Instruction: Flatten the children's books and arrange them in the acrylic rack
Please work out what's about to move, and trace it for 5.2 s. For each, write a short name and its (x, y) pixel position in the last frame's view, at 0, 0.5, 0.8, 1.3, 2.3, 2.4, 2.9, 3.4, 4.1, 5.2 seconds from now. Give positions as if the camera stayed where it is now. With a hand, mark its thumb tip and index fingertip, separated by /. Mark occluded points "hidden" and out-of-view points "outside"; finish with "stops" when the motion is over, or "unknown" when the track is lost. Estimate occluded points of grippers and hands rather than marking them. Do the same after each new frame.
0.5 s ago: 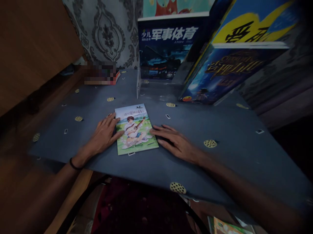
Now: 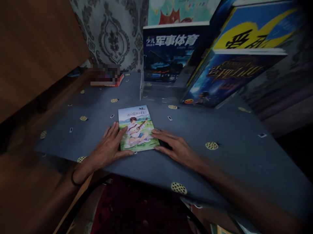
small green paperback with a boy playing guitar on the cover: (137, 128) (137, 128) (138, 128) (137, 125) (152, 112) (150, 107) (142, 141) stops
left hand: (132, 151)/(127, 126) (127, 130)/(121, 115) (117, 119)/(114, 116) (125, 119)/(123, 122) (139, 115)/(141, 106) (137, 113)/(139, 105) (129, 136)/(136, 137) (128, 136)/(137, 138) stops
right hand: (155, 147)/(148, 134) (154, 147)/(148, 136) (155, 147)/(149, 137) (156, 147)/(150, 137) (171, 122)/(176, 120) (172, 117)/(176, 112) (161, 135)/(150, 137) (122, 127)/(119, 118) (155, 125)/(146, 119) (155, 183)/(149, 159)

